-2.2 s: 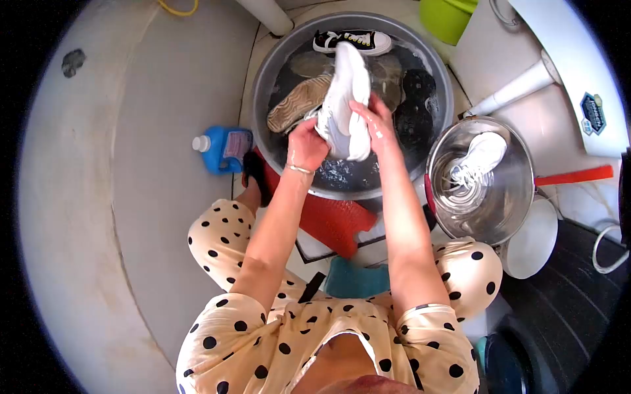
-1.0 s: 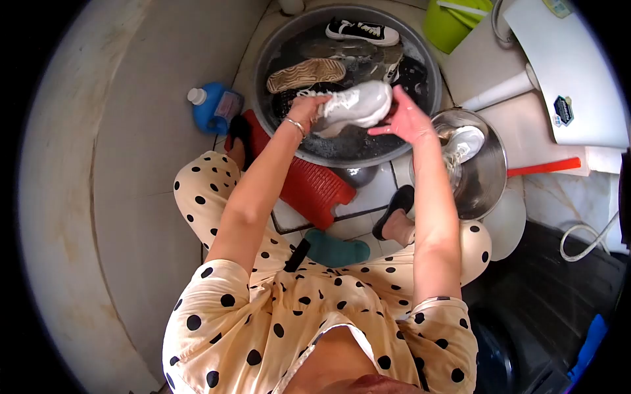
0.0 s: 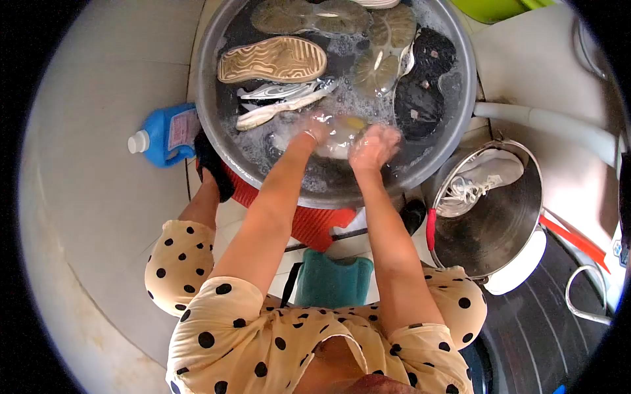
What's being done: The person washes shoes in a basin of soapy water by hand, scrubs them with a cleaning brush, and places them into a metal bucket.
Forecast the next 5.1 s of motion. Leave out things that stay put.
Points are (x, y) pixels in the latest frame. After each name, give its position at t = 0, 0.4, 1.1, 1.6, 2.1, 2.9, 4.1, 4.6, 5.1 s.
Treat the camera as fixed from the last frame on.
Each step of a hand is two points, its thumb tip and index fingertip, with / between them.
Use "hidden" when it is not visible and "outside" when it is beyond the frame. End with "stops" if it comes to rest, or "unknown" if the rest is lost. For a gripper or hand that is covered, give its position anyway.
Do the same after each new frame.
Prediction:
white mesh sneaker: (327, 138) (322, 136) (316, 147) (323, 136) (331, 138) (298, 168) stops
yellow and red scrub brush: (353, 124) (350, 123) (356, 120) (358, 120) (374, 120) (330, 168) (300, 159) (290, 170) (292, 167)
left hand: (330, 124)/(320, 119) (325, 113)/(317, 115) (318, 158)/(318, 160) (326, 136)/(320, 135) (344, 122)/(351, 127) (265, 164)/(293, 154) (268, 158)/(298, 151) (264, 159)/(295, 151) (270, 164)/(298, 157)
right hand: (365, 136)/(375, 130) (350, 125)/(356, 121) (362, 130)/(364, 134) (369, 130)/(365, 133) (382, 124)/(374, 126) (333, 154)/(340, 151) (309, 156)/(316, 167) (304, 167)/(309, 177) (314, 168)/(315, 174)

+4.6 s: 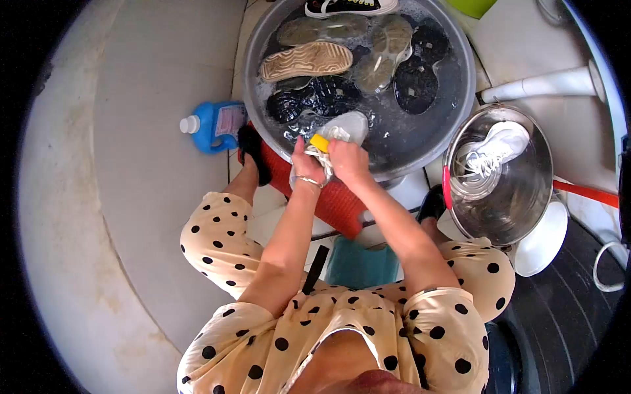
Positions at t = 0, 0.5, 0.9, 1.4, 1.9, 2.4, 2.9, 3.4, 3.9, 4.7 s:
white mesh sneaker: (331, 145) (330, 146) (321, 163) (318, 163) (328, 146) (327, 145) (306, 160) (344, 134) (342, 127) (351, 120)
yellow and red scrub brush: (324, 145) (326, 143) (339, 138) (342, 137) (397, 119) (370, 133) (355, 129) (394, 118) (338, 133) (390, 113)
left hand: (302, 136)/(328, 131) (307, 138)/(331, 133) (353, 167)/(350, 167) (329, 140)/(348, 142) (329, 138)/(337, 135) (346, 158)/(344, 149) (324, 178)/(320, 166) (341, 149)/(332, 135) (325, 118)/(326, 128) (330, 111)/(337, 111)
right hand: (336, 141)/(341, 152) (344, 143)/(345, 150) (350, 141)/(352, 145) (353, 140)/(354, 145) (396, 128)/(396, 131) (369, 121)/(368, 126) (352, 122)/(354, 125) (385, 120)/(391, 127) (350, 129)/(352, 145) (375, 112)/(378, 122)

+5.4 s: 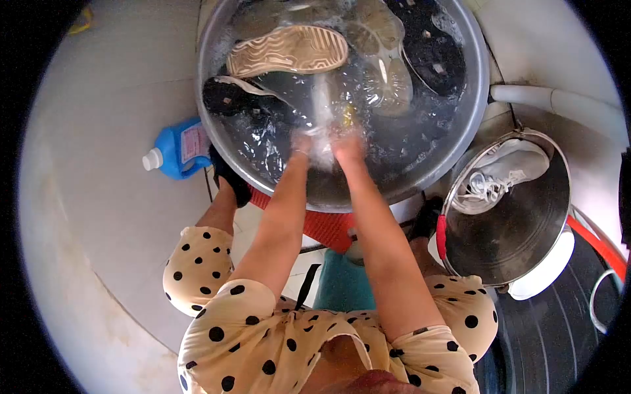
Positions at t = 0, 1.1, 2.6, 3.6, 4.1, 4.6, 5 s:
white mesh sneaker: (321, 118) (324, 146) (359, 128) hidden (179, 361) (155, 308) (180, 302)
yellow and red scrub brush: (349, 120) (363, 152) (390, 154) hidden outside outside outside
left hand: (317, 136)/(312, 133) (299, 160)/(309, 146) (322, 103)/(323, 103) (250, 300)/(242, 268) (136, 344)/(145, 367) (158, 323)/(153, 356) (168, 317)/(164, 341)
right hand: (331, 123)/(342, 122) (354, 146)/(348, 145) (373, 138)/(359, 135) unknown

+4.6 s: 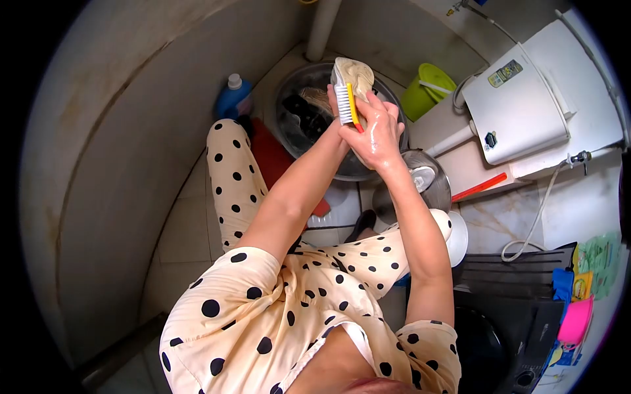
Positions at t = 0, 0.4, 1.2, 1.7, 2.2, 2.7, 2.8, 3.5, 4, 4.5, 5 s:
white mesh sneaker: (353, 84) (353, 94) (341, 108) (349, 127) (416, 157) (416, 201) (417, 203) (402, 205) stops
yellow and red scrub brush: (350, 108) (349, 119) (348, 107) (366, 110) (446, 159) (433, 199) (436, 200) (440, 168) (351, 144) (362, 154) (351, 149)
left hand: (339, 86)/(368, 80) (336, 92)/(361, 86) (322, 87)/(340, 81) (320, 99)/(337, 99) (410, 137)/(412, 143) (428, 179)/(424, 190) (430, 182)/(422, 191) (434, 157)/(436, 167) (345, 144)/(347, 147) (352, 155)/(346, 132) (341, 143)/(341, 148)
right hand: (346, 130)/(354, 102) (345, 138)/(353, 114) (349, 122)/(351, 105) (361, 121)/(361, 113) (439, 141)/(432, 143) (433, 190)/(428, 190) (434, 192)/(429, 192) (435, 165)/(431, 166) (350, 145)/(350, 150) (357, 155)/(358, 157) (348, 151)/(346, 151)

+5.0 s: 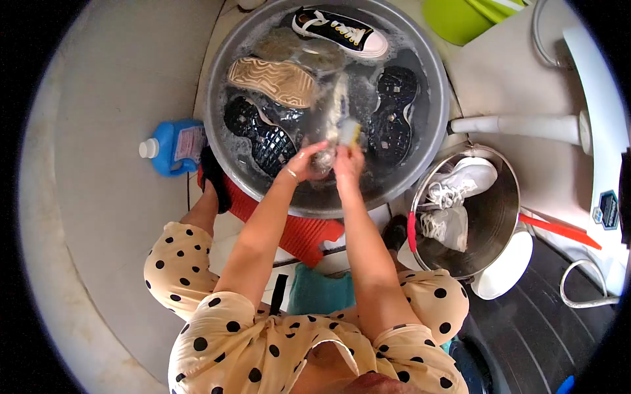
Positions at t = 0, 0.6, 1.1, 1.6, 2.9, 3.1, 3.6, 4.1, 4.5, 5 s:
yellow and red scrub brush: (349, 136) (362, 135) (348, 142) (348, 151) (350, 150) (345, 152) (327, 158) (299, 191) (292, 196) (317, 174)
white and navy sneaker: (333, 120) (319, 121) (331, 119) (325, 152) (312, 135) (324, 138) (294, 180) (285, 208) (283, 204) (290, 202)
left hand: (322, 143)/(330, 144) (285, 142)/(312, 148) (323, 154)/(305, 134) (312, 148)/(306, 150) (320, 139)/(325, 138) (342, 148)/(345, 146) (265, 172)/(299, 160) (264, 200)/(288, 188) (266, 185)/(292, 179) (281, 190)/(301, 186)
right hand: (344, 143)/(342, 142) (356, 141)/(359, 143) (341, 153)/(353, 146) (332, 160)/(335, 156) (342, 163)/(344, 160) (347, 151)/(346, 158) (341, 163)/(341, 170) (308, 195)/(318, 206) (307, 199)/(316, 208) (328, 178)/(335, 191)

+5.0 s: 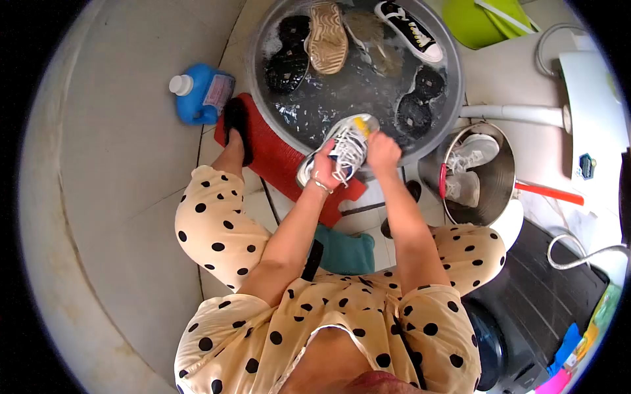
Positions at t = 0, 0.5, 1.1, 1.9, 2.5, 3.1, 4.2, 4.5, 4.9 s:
yellow and red scrub brush: (363, 129) (346, 138) (359, 128) (374, 124) (371, 117) (381, 122) (327, 105) (339, 101) (336, 106)
white and navy sneaker: (340, 150) (337, 150) (336, 150) (342, 157) (324, 138) (333, 137) (310, 136) (312, 135) (316, 135)
left hand: (332, 138)/(351, 136) (339, 149)/(355, 147) (341, 147)/(351, 147) (353, 164)/(359, 167) (345, 139)/(326, 133) (325, 132)/(326, 129) (299, 124)/(307, 123) (301, 123)/(311, 125) (310, 124)/(318, 126)
right hand: (374, 133)/(376, 146) (360, 138)/(363, 151) (372, 129)/(375, 137) (382, 135)/(383, 138) (369, 123)/(366, 129) (380, 122)/(379, 128) (342, 107)/(343, 119) (351, 107)/(351, 118) (352, 108)/(353, 116)

